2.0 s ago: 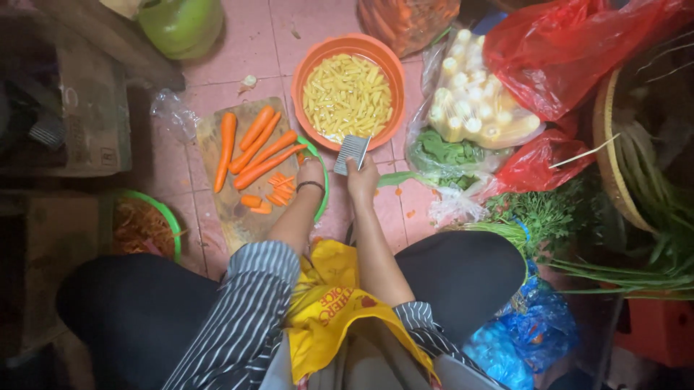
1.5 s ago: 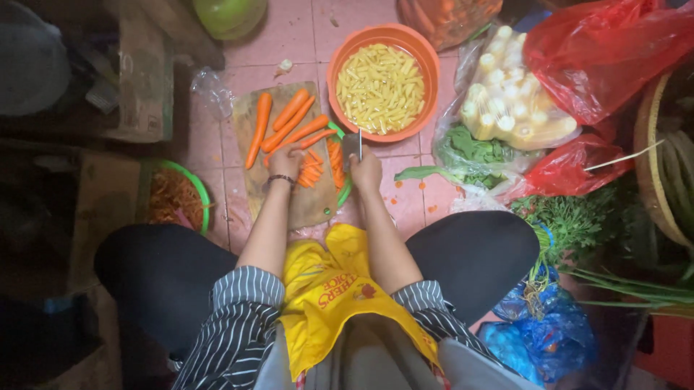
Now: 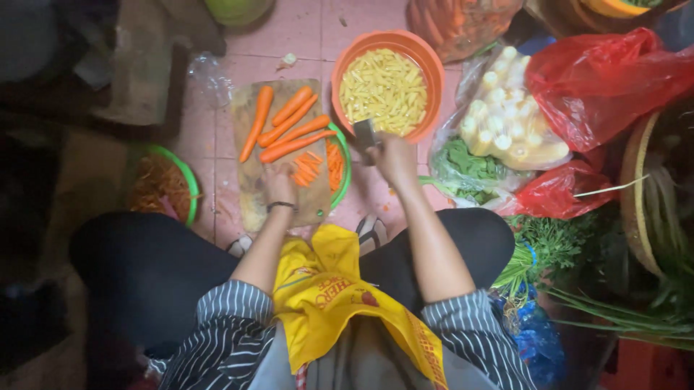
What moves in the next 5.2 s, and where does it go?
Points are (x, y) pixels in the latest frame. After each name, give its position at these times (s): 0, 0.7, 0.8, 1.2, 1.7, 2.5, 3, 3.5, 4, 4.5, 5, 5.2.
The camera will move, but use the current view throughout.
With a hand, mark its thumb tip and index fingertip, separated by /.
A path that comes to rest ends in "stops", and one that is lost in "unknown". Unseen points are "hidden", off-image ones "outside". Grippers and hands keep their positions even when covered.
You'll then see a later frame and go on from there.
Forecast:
metal crinkle cutter: (365, 138) (313, 153) (318, 153) (331, 161) (299, 164) (293, 168) (299, 163) (298, 161) (294, 172) (300, 161) stops
thick carrot chunk: (260, 173) (260, 173) (260, 173) (260, 173) (260, 173) (260, 173) (260, 173) (260, 173) (261, 166) (299, 168) stops
bunch of cut carrot sticks: (306, 169) (332, 154) (321, 153) (321, 153) (321, 153) hidden hidden hidden hidden hidden hidden hidden
left hand: (289, 176)/(291, 171) (288, 181)/(289, 173) (294, 183)/(289, 175) (277, 182)/(275, 173) (286, 187)/(283, 171) (291, 176)/(290, 167) (288, 166)/(290, 167) (296, 161)/(295, 158) (260, 164)/(248, 158) (296, 165)/(297, 165) stops
right hand: (371, 150)/(375, 141) (308, 160)/(315, 155) (316, 161)/(324, 157) (328, 170)/(339, 167) (302, 174)/(310, 168) (294, 175)/(303, 168) (302, 171)/(309, 169) (304, 167)/(308, 163) (301, 175)/(310, 170) (300, 169)/(309, 161) (301, 168)/(302, 158) (305, 165)/(312, 157)

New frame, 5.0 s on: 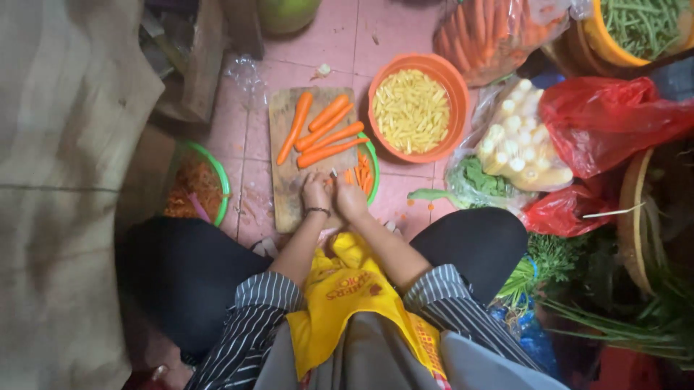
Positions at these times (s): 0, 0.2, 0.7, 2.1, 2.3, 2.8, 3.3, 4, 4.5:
metal crinkle cutter: (334, 175) (335, 174) (337, 178) (362, 178) (367, 184) (344, 202) (371, 197) (400, 187) (395, 187)
wooden cutting board: (314, 159) (314, 159) (314, 159) (302, 170) (289, 172) (289, 174) (299, 180) (333, 191) (324, 192)
long peeled carrot: (329, 152) (329, 152) (329, 152) (329, 152) (329, 152) (329, 152) (329, 152) (329, 152) (347, 190)
left hand: (326, 181)/(327, 175) (326, 186)/(327, 178) (326, 181)/(327, 176) (280, 196)/(259, 193) (270, 200)/(247, 196) (271, 208)/(249, 200) (282, 212)/(258, 199) (323, 210)/(305, 189) (320, 197)/(318, 183)
right hand: (336, 185)/(337, 175) (338, 182)/(344, 175) (336, 184)/(339, 176) (363, 177)/(370, 177) (371, 189)/(375, 182) (351, 211)/(340, 197) (371, 203)/(376, 199) (397, 194)/(407, 194) (391, 195)/(398, 193)

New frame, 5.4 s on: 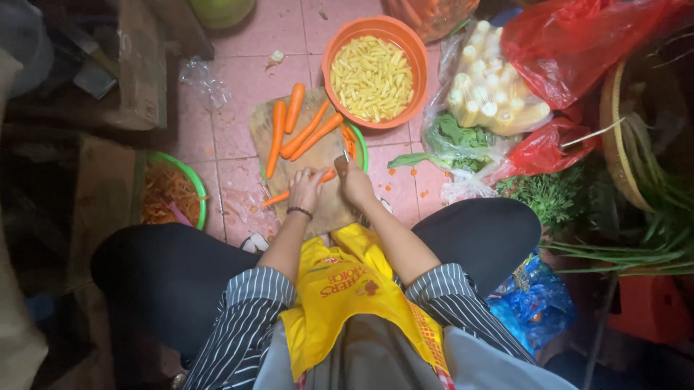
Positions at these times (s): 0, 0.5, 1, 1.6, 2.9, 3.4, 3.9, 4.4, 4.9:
metal crinkle cutter: (343, 163) (336, 165) (334, 163) (336, 167) (333, 178) (293, 204) (358, 158) (343, 154) (349, 152)
long peeled carrot: (304, 187) (300, 185) (300, 194) (311, 190) (303, 225) (258, 193) (301, 192) (302, 189) (306, 185)
left hand: (321, 185)/(327, 169) (325, 187)/(332, 171) (322, 188)/(324, 175) (323, 179)/(324, 178) (314, 201)/(311, 184) (273, 177)/(262, 160) (291, 190)/(279, 185) (291, 196)/(284, 185) (302, 195)/(286, 168)
right hand: (345, 171)/(351, 167) (342, 173)/(340, 169) (339, 174)/(338, 169) (342, 175)/(344, 173) (340, 183)/(341, 179) (307, 211)/(303, 208) (359, 165)/(364, 160) (351, 154)/(347, 154) (351, 161)/(360, 157)

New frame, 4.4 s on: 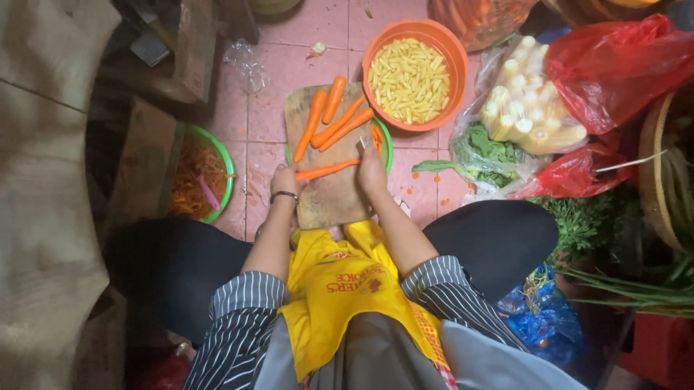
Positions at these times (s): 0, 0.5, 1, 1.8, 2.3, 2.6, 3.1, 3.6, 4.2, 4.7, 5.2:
metal crinkle cutter: (361, 147) (368, 146) (354, 147) (349, 149) (333, 153) (333, 154) (334, 152) (333, 149) (357, 136) (328, 177) (350, 175)
left hand: (305, 183)/(299, 171) (316, 183)/(305, 154) (311, 186)/(304, 179) (312, 182)/(310, 173) (319, 179)/(320, 168) (316, 178)/(319, 170) (326, 171)/(329, 160) (327, 168)/(327, 156) (330, 167)/(324, 157) (298, 162)/(294, 152) (339, 183)/(333, 174)
right hand: (369, 148)/(364, 148) (369, 155)/(377, 152) (355, 155)/(361, 154) (354, 153)/(354, 153) (343, 157)/(341, 156) (345, 154)/(337, 152) (345, 159)/(345, 156) (342, 156)/(342, 152) (359, 148)/(365, 143) (344, 181)/(343, 180) (360, 185)/(361, 178)

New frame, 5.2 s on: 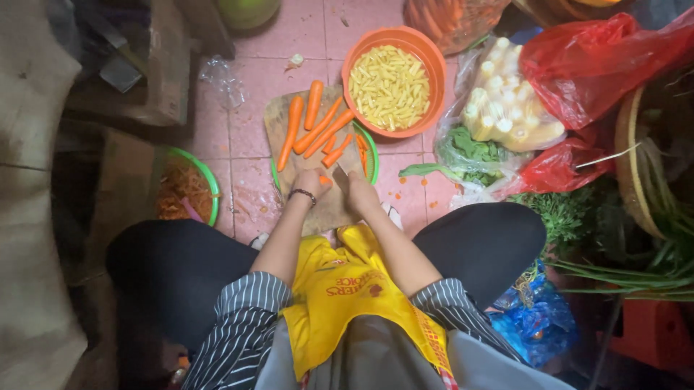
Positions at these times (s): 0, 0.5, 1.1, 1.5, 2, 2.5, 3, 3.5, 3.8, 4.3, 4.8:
metal crinkle cutter: (340, 177) (339, 171) (334, 170) (333, 171) (334, 165) (326, 170) (334, 171) (331, 169) (329, 169) (332, 180) (338, 170)
left hand: (329, 185)/(323, 176) (331, 182)/(328, 174) (334, 178)/(327, 176) (328, 177)/(329, 176) (331, 179)/(325, 175) (330, 177)/(325, 174) (326, 183)/(323, 178) (328, 185)/(322, 177) (330, 182)/(324, 176) (300, 164)/(301, 152) (328, 177)/(325, 163)
right hand: (350, 186)/(351, 179) (350, 183)/(350, 180) (350, 184)/(350, 179) (344, 186)/(342, 182) (347, 181)/(348, 177) (337, 183)/(339, 181) (336, 179)/(341, 178) (341, 184)/(342, 181) (340, 181)/(340, 180) (346, 190)/(346, 185) (346, 182)/(350, 180)

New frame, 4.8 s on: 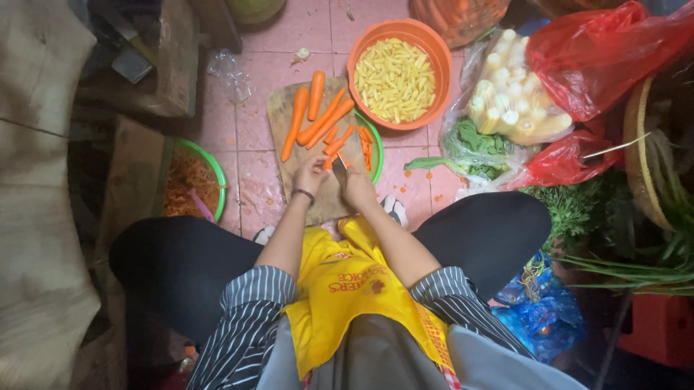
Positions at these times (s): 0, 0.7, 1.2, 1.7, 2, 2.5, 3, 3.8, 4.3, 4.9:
left hand: (330, 172)/(327, 159) (330, 170)/(326, 164) (333, 172)/(328, 167) (336, 168)/(332, 164) (325, 143)/(329, 138) (309, 155)/(311, 152) (329, 176)/(329, 163) (330, 168)/(323, 166) stops
right hand: (347, 177)/(351, 175) (344, 173)/(344, 171) (340, 175)/(340, 171) (347, 167)/(352, 160) (351, 183)/(351, 178) (354, 173)/(353, 173) (342, 172)/(345, 169) stops

